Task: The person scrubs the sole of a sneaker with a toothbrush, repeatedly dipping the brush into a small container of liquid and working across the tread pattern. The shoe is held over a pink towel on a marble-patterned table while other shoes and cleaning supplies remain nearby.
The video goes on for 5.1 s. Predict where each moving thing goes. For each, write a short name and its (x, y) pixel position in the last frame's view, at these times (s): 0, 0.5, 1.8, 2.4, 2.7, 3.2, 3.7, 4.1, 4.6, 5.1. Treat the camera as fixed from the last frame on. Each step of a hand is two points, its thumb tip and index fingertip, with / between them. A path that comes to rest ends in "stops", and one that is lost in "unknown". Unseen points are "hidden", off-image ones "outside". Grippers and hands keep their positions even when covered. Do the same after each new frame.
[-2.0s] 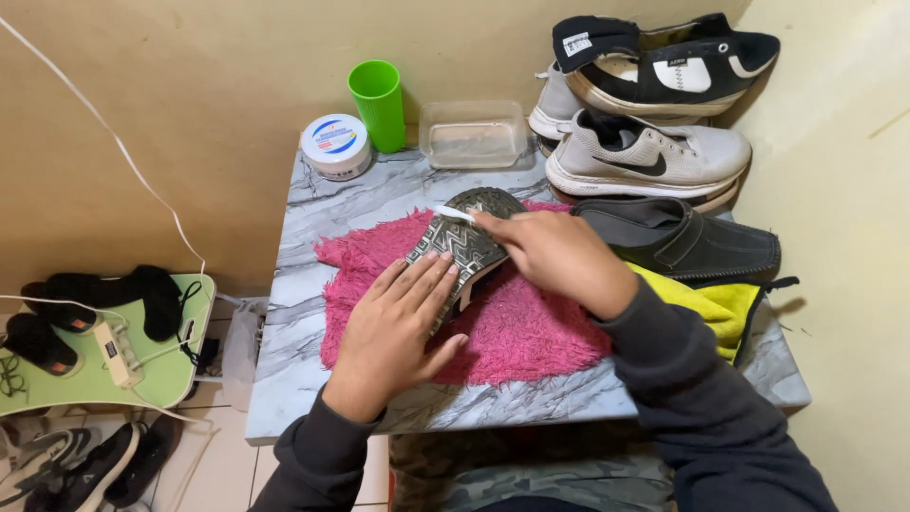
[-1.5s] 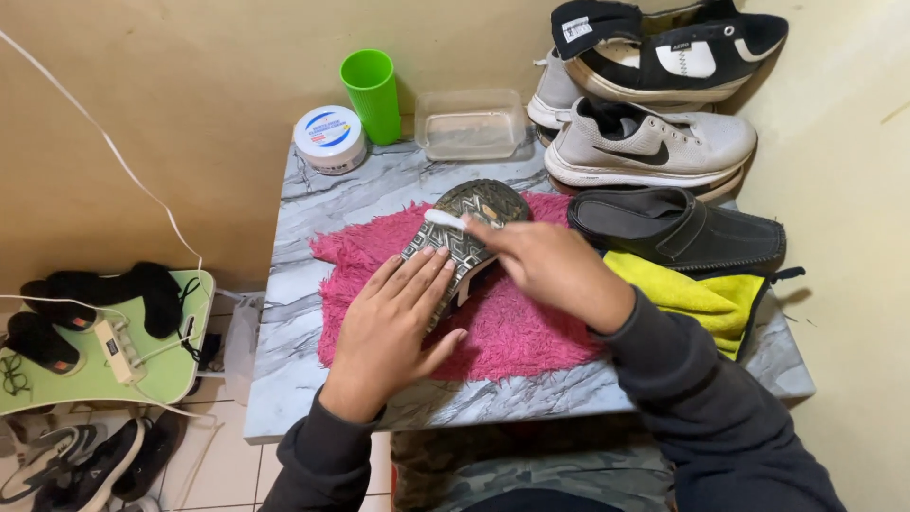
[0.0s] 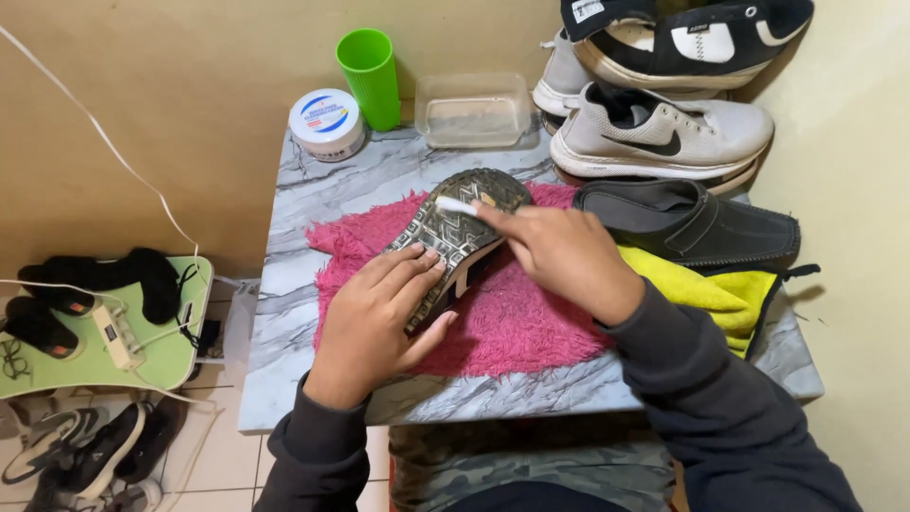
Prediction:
white toothbrush: (468, 209) (454, 228) (479, 189) (479, 198) (454, 209) (461, 187) (464, 197) (469, 223) (471, 232) (487, 214)
right hand: (511, 237)/(475, 213) (495, 248)/(457, 229) (521, 225)/(478, 192) (514, 226)/(484, 199) (491, 236)/(456, 212) (496, 220)/(461, 199) (500, 230)/(467, 204) (513, 261)/(476, 229) (521, 274)/(483, 235) (520, 227)/(497, 213)

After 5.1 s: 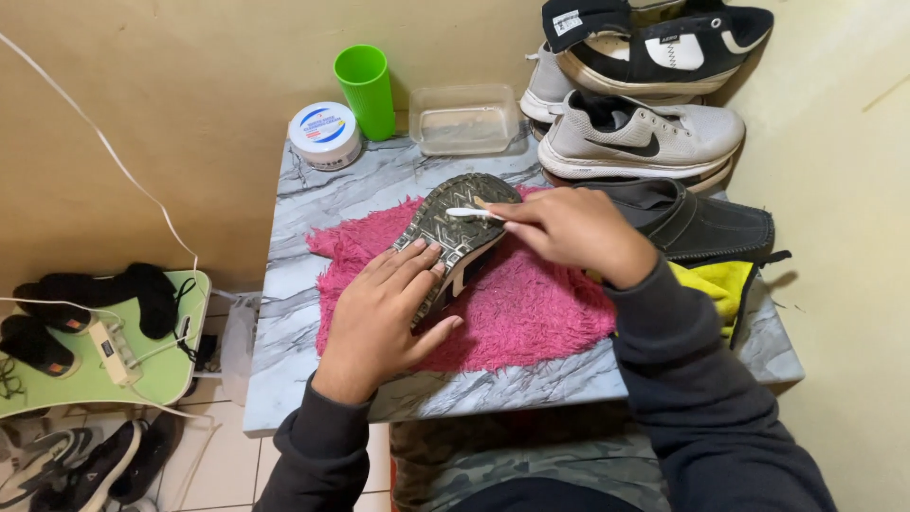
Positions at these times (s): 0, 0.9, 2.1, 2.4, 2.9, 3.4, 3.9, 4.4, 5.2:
white toothbrush: (481, 213) (511, 203) (463, 120) (468, 101) (509, 193) (499, 201) (463, 211) (484, 185) (469, 193)
sneaker with dark patterned sole: (445, 243) (446, 241) (456, 228) stops
left hand: (459, 320)/(443, 273) (457, 313)/(442, 265) (447, 299)/(464, 249) (448, 298)/(464, 249) (449, 294)/(465, 249) (449, 294)/(465, 249) (450, 301)/(467, 252) (448, 301)/(466, 250) (448, 301)/(462, 256)
right hand: (512, 225)/(490, 213) (532, 220)/(509, 211) (482, 131)/(475, 127) (490, 116)/(472, 108) (543, 218)/(515, 195) (531, 234)/(503, 209) (506, 240)/(469, 213) (517, 224)/(487, 201) (514, 225)/(478, 196)

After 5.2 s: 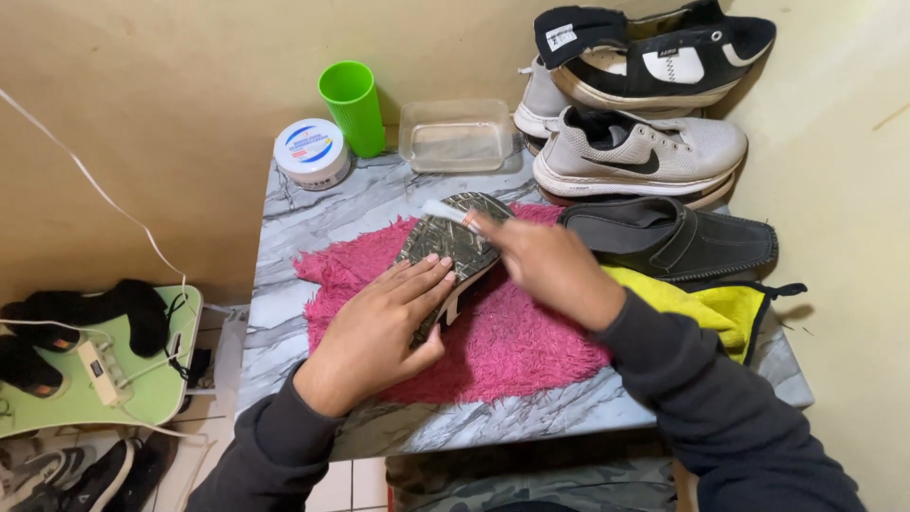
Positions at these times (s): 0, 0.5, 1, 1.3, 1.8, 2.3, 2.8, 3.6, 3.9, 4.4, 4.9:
white toothbrush: (461, 216) (445, 256) (485, 233) (462, 251) (482, 226) (490, 215) (486, 253) (532, 229) (529, 228) (522, 234) (510, 238)
left hand: (440, 333)/(454, 284) (443, 337)/(448, 297) (443, 335)/(445, 303) (437, 333)/(439, 301) (439, 338)/(442, 305) (438, 339)/(441, 306) (436, 337)/(439, 303) stops
right hand: (509, 249)/(470, 219) (489, 281)/(452, 258) (531, 269)/(493, 241) (510, 269)/(476, 251) (524, 246)/(492, 229) (531, 241)/(506, 230) (528, 284)/(490, 255) (567, 261)/(538, 241) (570, 262)/(537, 239) (568, 268)/(534, 245) (554, 268)/(520, 246)

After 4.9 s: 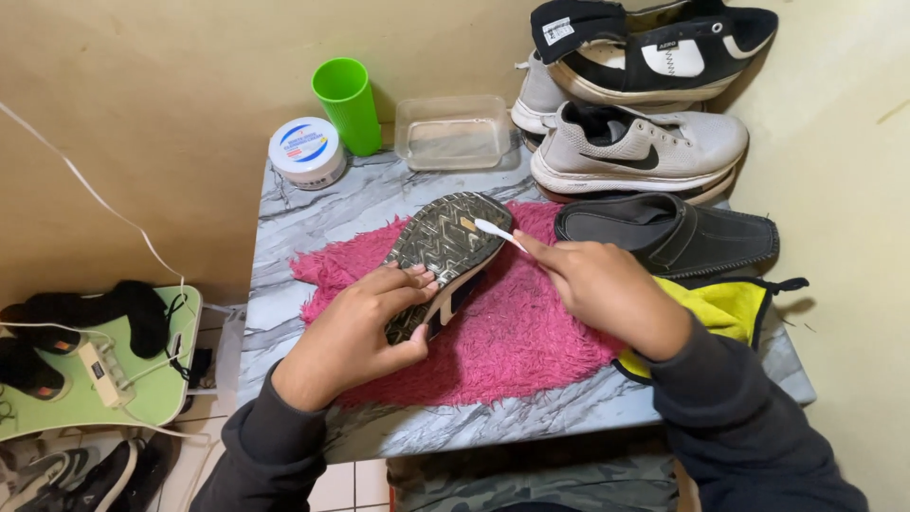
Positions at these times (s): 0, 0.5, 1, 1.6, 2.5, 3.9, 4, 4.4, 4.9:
white toothbrush: (506, 236) (528, 245) (503, 233) (513, 247) (497, 229) (464, 233) (482, 236) (480, 239) (495, 245)
right hand: (551, 267)/(516, 244) (571, 272)/(535, 252) (540, 258)/(507, 234) (557, 270)/(519, 245) (539, 258)/(502, 231) (510, 268)/(467, 238) (528, 264)/(488, 240) (532, 266)/(488, 238) (547, 270)/(504, 245)

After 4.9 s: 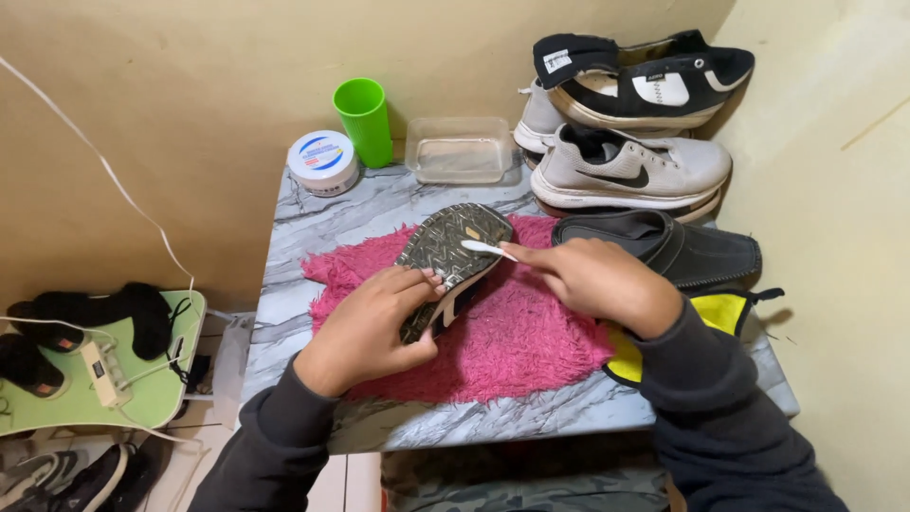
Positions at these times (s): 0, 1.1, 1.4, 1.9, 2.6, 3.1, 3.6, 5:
white toothbrush: (496, 250) (483, 242) (460, 243) (462, 247) (451, 255) (463, 263) (462, 245) (447, 266)
right hand: (544, 274)/(505, 252) (522, 264)/(489, 246) (501, 277)/(464, 248) (508, 281)/(471, 251) (497, 291)/(458, 261) (505, 288)/(472, 265) (501, 271)/(466, 245) (485, 291)/(452, 265)

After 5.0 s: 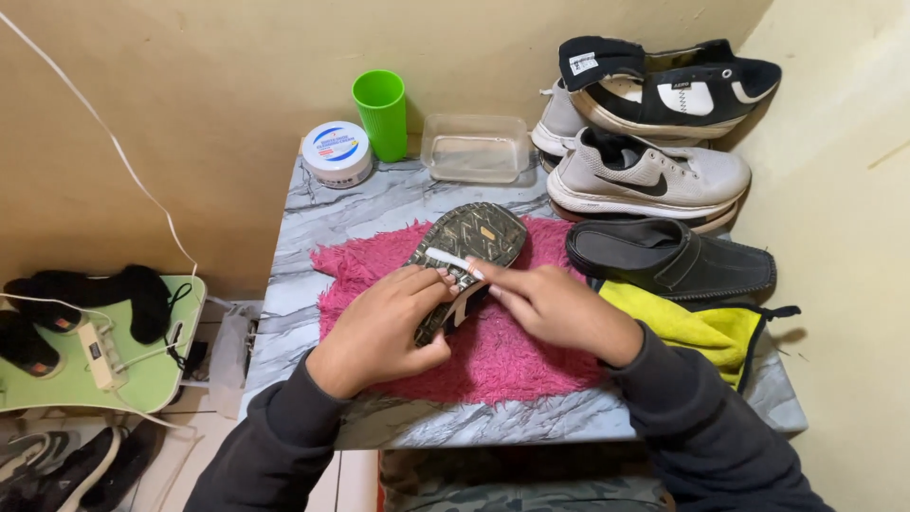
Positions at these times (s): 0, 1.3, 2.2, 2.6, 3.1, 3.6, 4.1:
white toothbrush: (461, 263) (483, 150) (472, 159) (500, 148) (507, 228) (484, 243) (497, 220)
left hand: (443, 340)/(452, 302) (443, 339)/(451, 300) (443, 340)/(450, 298) (443, 340)/(451, 299) (443, 338)/(452, 299) (444, 339)/(453, 299) (443, 342)/(461, 285)
right hand: (498, 290)/(466, 263) (504, 147)/(497, 138) (497, 153)/(489, 148) (533, 162)/(522, 154) (543, 266)/(511, 234) (514, 273)/(482, 241) (523, 254)/(500, 219)

